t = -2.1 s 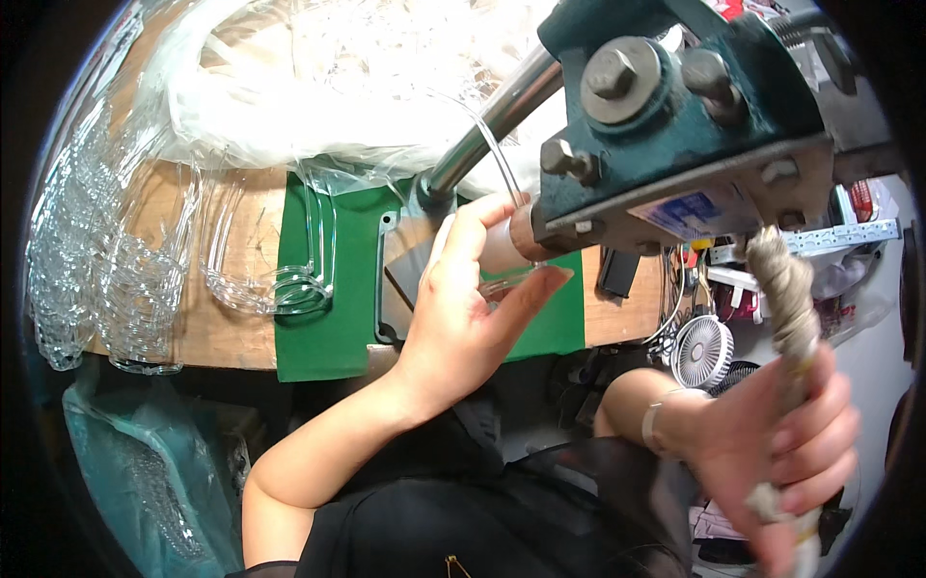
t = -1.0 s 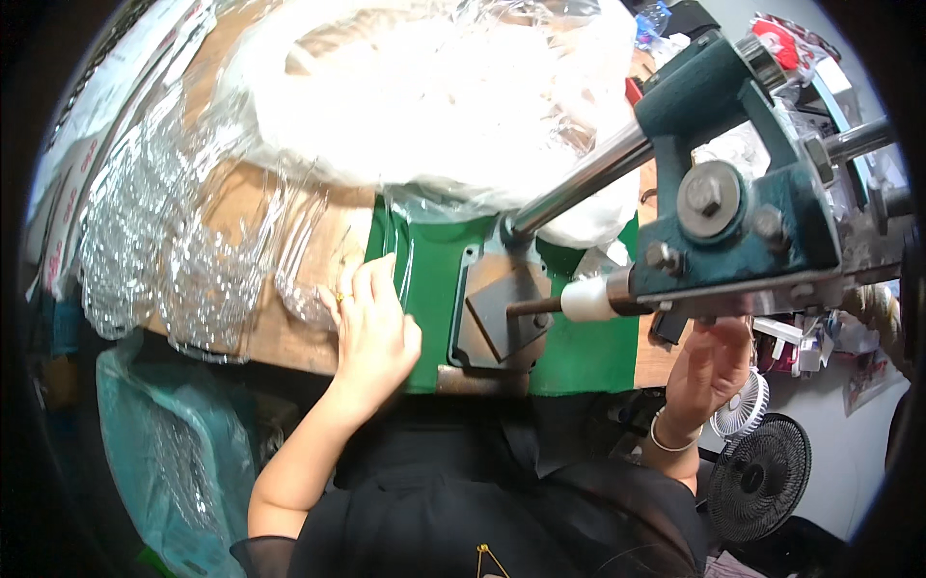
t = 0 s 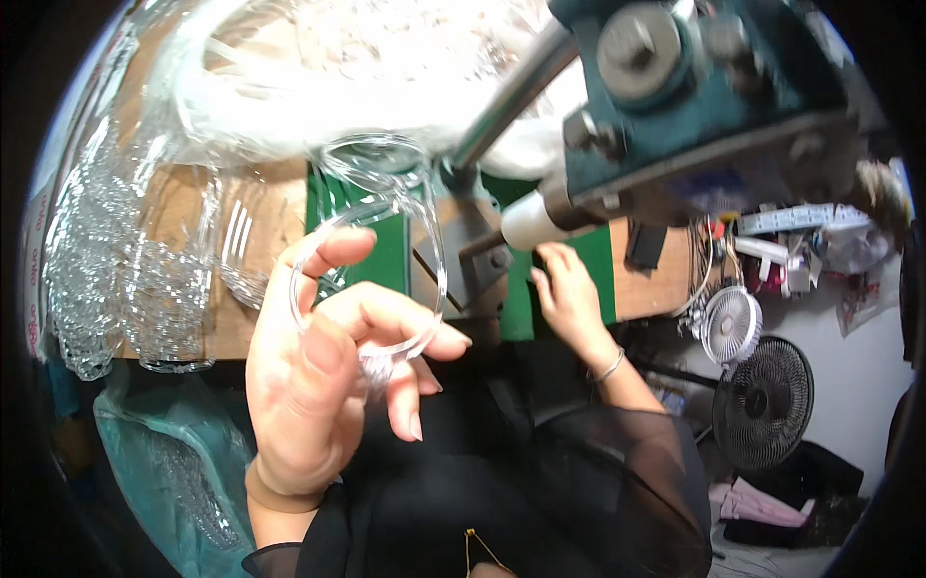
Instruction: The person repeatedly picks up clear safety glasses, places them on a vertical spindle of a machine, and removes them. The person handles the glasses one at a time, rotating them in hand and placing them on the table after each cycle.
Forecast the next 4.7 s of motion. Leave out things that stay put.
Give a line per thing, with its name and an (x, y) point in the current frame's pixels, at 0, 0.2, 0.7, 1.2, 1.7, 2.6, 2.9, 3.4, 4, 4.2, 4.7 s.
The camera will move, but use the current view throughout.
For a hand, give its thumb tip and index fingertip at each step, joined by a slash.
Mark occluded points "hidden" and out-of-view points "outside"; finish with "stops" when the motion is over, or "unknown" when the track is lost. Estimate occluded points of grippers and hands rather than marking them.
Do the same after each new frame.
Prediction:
clear glasses frame: (373, 231) (412, 268) (416, 300) (435, 313) (448, 316) (441, 310) (440, 308) (422, 275) (504, 203) (478, 217) (411, 214)
cloth-wrapped press lever: (886, 198) (886, 198) (886, 198) (886, 198) (886, 198) (886, 198) (886, 198) (886, 198) (821, 350) (853, 332) (877, 193)
left hand: (297, 292)/(364, 232) (440, 341)/(447, 260) (508, 371)/(477, 272) (513, 388)/(488, 290) (524, 392)/(510, 294) (519, 399)/(508, 295) (520, 397)/(510, 292) (523, 362)/(493, 239) (573, 247)/(518, 171) (562, 266)/(517, 173) (483, 352)/(505, 288)
right hand: (537, 273)/(542, 247) (560, 245)/(565, 241) (544, 254)/(549, 255) (500, 350)/(510, 336) (512, 358)/(519, 340) (509, 353)/(517, 339) (508, 351)/(515, 336) (608, 335)/(619, 290) (727, 570)/(766, 490) (815, 540)/(841, 472) (555, 244)/(559, 241)

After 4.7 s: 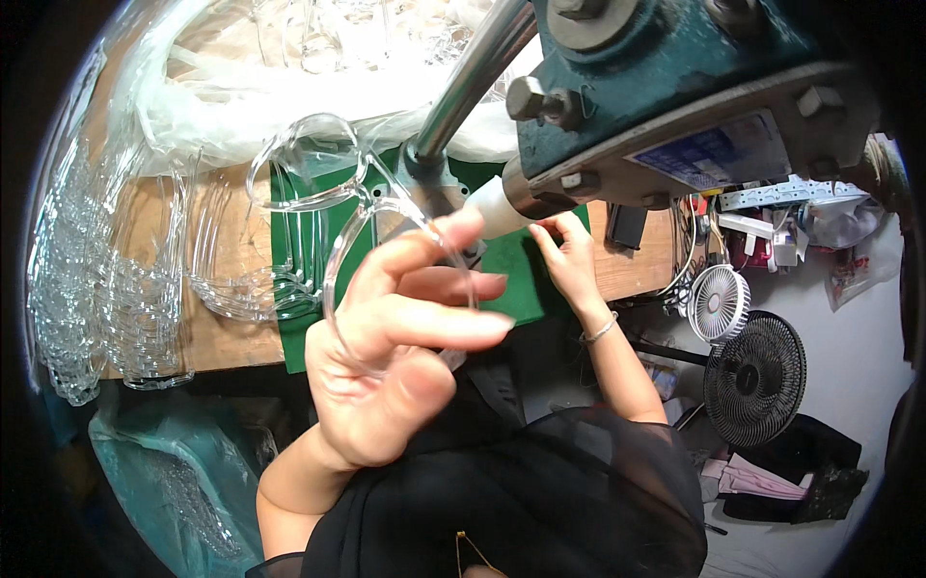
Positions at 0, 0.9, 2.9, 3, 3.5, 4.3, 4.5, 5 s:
clear glasses frame: (362, 210) (429, 355) (481, 265) (437, 295) (287, 305) hidden hidden hidden
stack of nested clear glasses frames: (258, 283) (258, 283) (258, 283) (258, 283) (258, 283) (300, 331) (142, 205) hidden
left hand: (448, 357)/(471, 283) (491, 367)/(457, 278) (522, 247)/(494, 171) (497, 291)/(460, 204) (332, 331)/(317, 320) (278, 328)/(286, 300) (145, 221)/(151, 201) (367, 62)/(370, 49)
right hand: (533, 229)/(537, 225) (470, 344)/(479, 329) unknown

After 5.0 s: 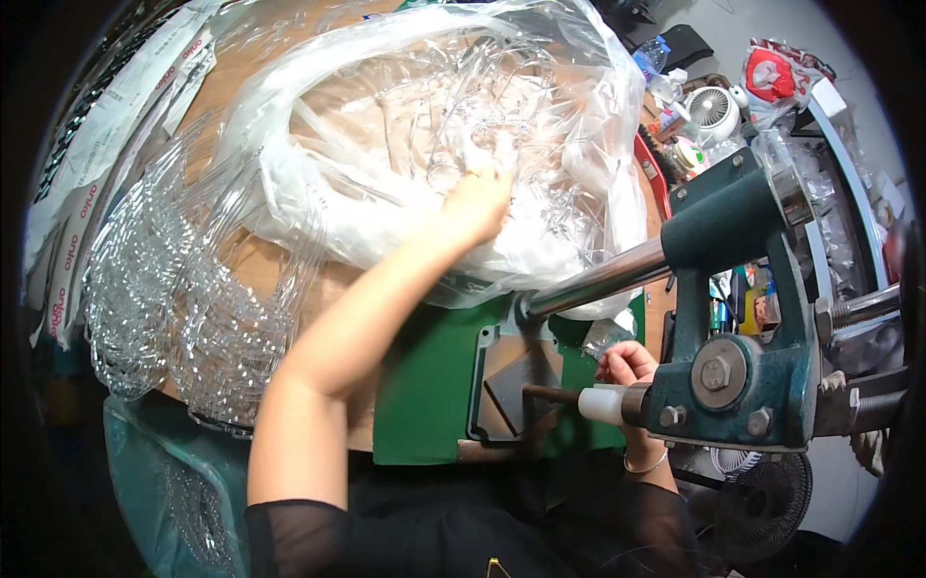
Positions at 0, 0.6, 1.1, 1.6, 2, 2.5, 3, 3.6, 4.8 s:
clear glasses frame: (492, 144) (389, 399) (429, 428) (496, 428) (511, 453) (512, 458) stops
left hand: (495, 198)/(499, 184) (345, 370)/(356, 316) (400, 443)/(410, 443) (564, 490)/(567, 424) (553, 517)/(557, 437) (556, 518)/(556, 439) (555, 521)/(557, 447) stops
right hand: (606, 352)/(605, 353) (580, 379)/(591, 364) (592, 378)/(595, 376) (585, 369)/(590, 370) (552, 489)/(564, 479) stops

